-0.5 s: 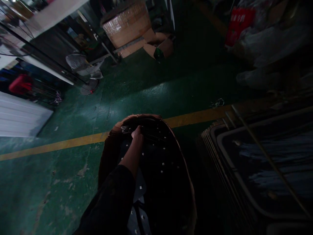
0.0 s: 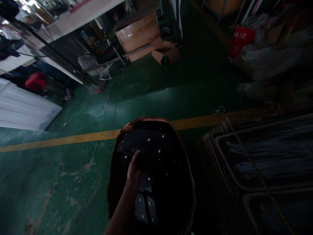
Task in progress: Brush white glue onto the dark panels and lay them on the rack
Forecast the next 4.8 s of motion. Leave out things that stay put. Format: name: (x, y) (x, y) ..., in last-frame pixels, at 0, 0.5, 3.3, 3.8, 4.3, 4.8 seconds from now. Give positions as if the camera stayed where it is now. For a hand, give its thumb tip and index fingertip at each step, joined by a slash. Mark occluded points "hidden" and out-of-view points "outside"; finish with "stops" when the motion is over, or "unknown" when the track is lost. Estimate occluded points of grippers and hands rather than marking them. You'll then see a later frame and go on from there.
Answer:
stack of dark panels: (146, 149) (139, 169) hidden hidden hidden hidden
left hand: (140, 152)/(140, 149) (136, 197)/(133, 190) unknown

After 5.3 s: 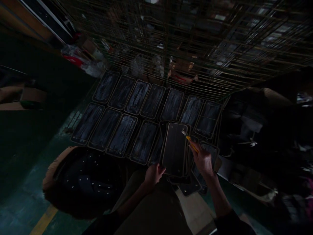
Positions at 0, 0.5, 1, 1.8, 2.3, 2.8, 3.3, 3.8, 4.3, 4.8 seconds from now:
yellow-handled glue brush: (192, 144) (188, 149) (187, 143) (179, 147) (173, 157) (179, 150) (181, 182) (190, 152) (187, 134) (202, 149)
left hand: (166, 168)/(161, 172) (166, 166)/(162, 171) (166, 165)/(163, 170) (166, 165)/(162, 170) (165, 165)/(162, 170) (164, 166)/(162, 170) (165, 167)/(162, 171) (166, 166)/(162, 170) (166, 164)/(163, 168) (165, 164)/(164, 164)
right hand: (191, 147)/(189, 141) (188, 153)/(186, 147) (188, 147)/(185, 142) (182, 152)/(178, 148) (174, 162)/(170, 157) (180, 154)/(178, 150) (182, 187)/(179, 180) (191, 157)/(188, 152) (186, 137)/(185, 133) (203, 157)/(203, 152)

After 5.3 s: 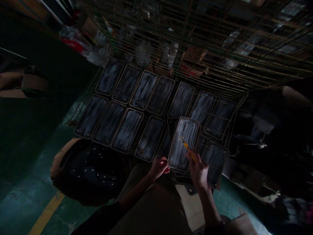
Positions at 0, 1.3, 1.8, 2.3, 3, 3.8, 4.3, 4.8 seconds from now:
yellow-handled glue brush: (189, 149) hidden hidden (195, 135) (188, 182) (184, 178) (187, 130) (178, 174)
dark rounded panel with tan edge: (184, 144) (123, 73) (113, 75) (108, 76) stops
left hand: (170, 162)/(168, 163) (105, 81)/(109, 79) unknown

